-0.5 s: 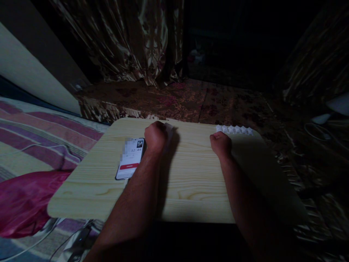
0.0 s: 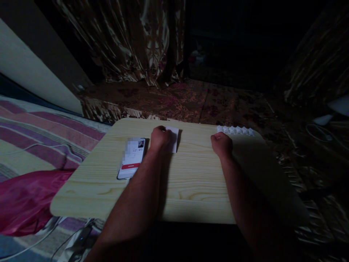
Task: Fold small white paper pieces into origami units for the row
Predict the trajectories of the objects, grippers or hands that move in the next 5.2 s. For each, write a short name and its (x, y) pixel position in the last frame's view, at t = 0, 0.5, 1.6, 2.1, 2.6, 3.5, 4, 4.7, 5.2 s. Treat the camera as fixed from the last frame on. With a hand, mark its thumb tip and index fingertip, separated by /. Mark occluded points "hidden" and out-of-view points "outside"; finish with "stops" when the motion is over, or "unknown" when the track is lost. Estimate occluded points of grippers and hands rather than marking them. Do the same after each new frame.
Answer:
small white paper sheet: (172, 140) (180, 136) (196, 137) (197, 140) (197, 140) (197, 142) (195, 142) (199, 140) (199, 136)
left hand: (170, 131)/(168, 131) (178, 126)/(175, 129) (190, 128)/(190, 126) (186, 127)/(190, 126) (191, 131)/(190, 128) (194, 131)/(189, 129) (192, 129)/(191, 130) (200, 135)/(198, 136) (205, 140)/(202, 133)
right hand: (214, 136)/(213, 138) (215, 131)/(214, 140) (202, 131)/(201, 134) (202, 134)/(202, 136) (201, 134)/(201, 136) (200, 135)/(199, 132) (197, 137)/(198, 132) (202, 132)/(202, 131) (205, 131)/(205, 131)

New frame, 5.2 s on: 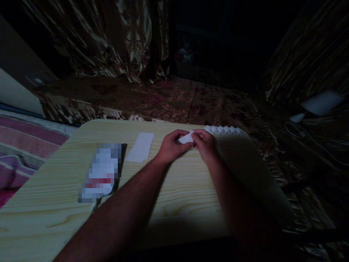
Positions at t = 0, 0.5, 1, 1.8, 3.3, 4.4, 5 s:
left hand: (193, 144)/(190, 135) (193, 146)/(190, 135) (192, 143)/(189, 135) (189, 140)/(187, 136) stops

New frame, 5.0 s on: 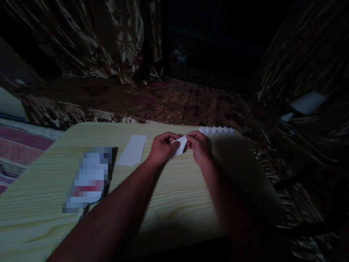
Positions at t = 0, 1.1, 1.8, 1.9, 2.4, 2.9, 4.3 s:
right hand: (187, 135)/(188, 137) (184, 136)/(188, 140) (184, 136)/(187, 140) (185, 136)/(187, 139) (190, 133)/(188, 139) (183, 137)/(185, 142) (180, 140)/(182, 145)

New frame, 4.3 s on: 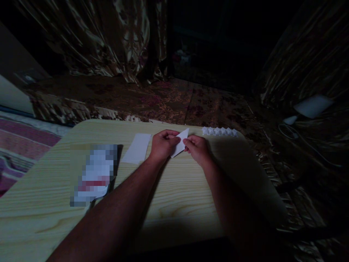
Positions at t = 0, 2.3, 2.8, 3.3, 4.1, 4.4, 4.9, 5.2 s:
small white paper sheet: (181, 142) (176, 138) (177, 138) (177, 137) (175, 148) (173, 149) (173, 152) (177, 150)
left hand: (181, 138)/(178, 134) (176, 134)/(173, 131) (176, 135)/(173, 131) (175, 135)/(173, 131) (180, 140)/(179, 138) (178, 139)/(177, 138) (168, 131)/(167, 132) (181, 139)/(179, 141)

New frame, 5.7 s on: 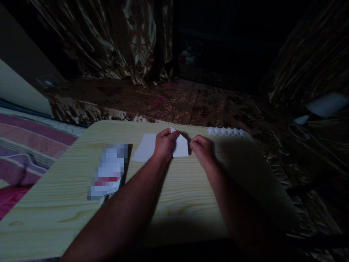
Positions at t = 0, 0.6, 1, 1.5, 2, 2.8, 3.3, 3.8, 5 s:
small white paper sheet: (180, 146) (188, 145) (187, 145) (186, 147) (186, 146) (186, 145) (186, 148) (188, 145) (189, 146)
left hand: (181, 133)/(178, 135) (188, 141)/(188, 136) (188, 140)/(188, 134) (186, 138)/(186, 136) (187, 137)/(185, 136) (186, 135)/(185, 134) (189, 137)/(187, 133) (187, 137)/(185, 132) (189, 139)/(186, 134)
right hand: (192, 143)/(191, 145) (191, 139)/(192, 138) (192, 139)/(192, 138) (192, 139)/(190, 138) (195, 136)/(194, 137) (191, 137)/(190, 140) (189, 140)/(190, 142) (189, 139)/(190, 137) (190, 139)/(190, 138)

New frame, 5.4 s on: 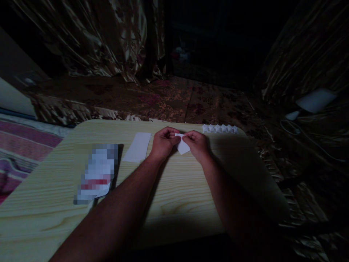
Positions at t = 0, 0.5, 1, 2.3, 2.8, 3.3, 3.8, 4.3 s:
left hand: (182, 138)/(179, 133) (182, 138)/(180, 134) (182, 136)/(179, 137) (182, 135)/(180, 137) (183, 135)/(180, 135) (182, 135)/(181, 136) (183, 137)/(179, 143) (177, 132)/(175, 134)
right hand: (183, 137)/(184, 137) (184, 137)/(184, 137) (185, 136)/(185, 137) (186, 136)/(188, 138) (187, 136)/(188, 138) (189, 135)/(190, 137) (190, 134)/(191, 136) (185, 138)/(185, 139)

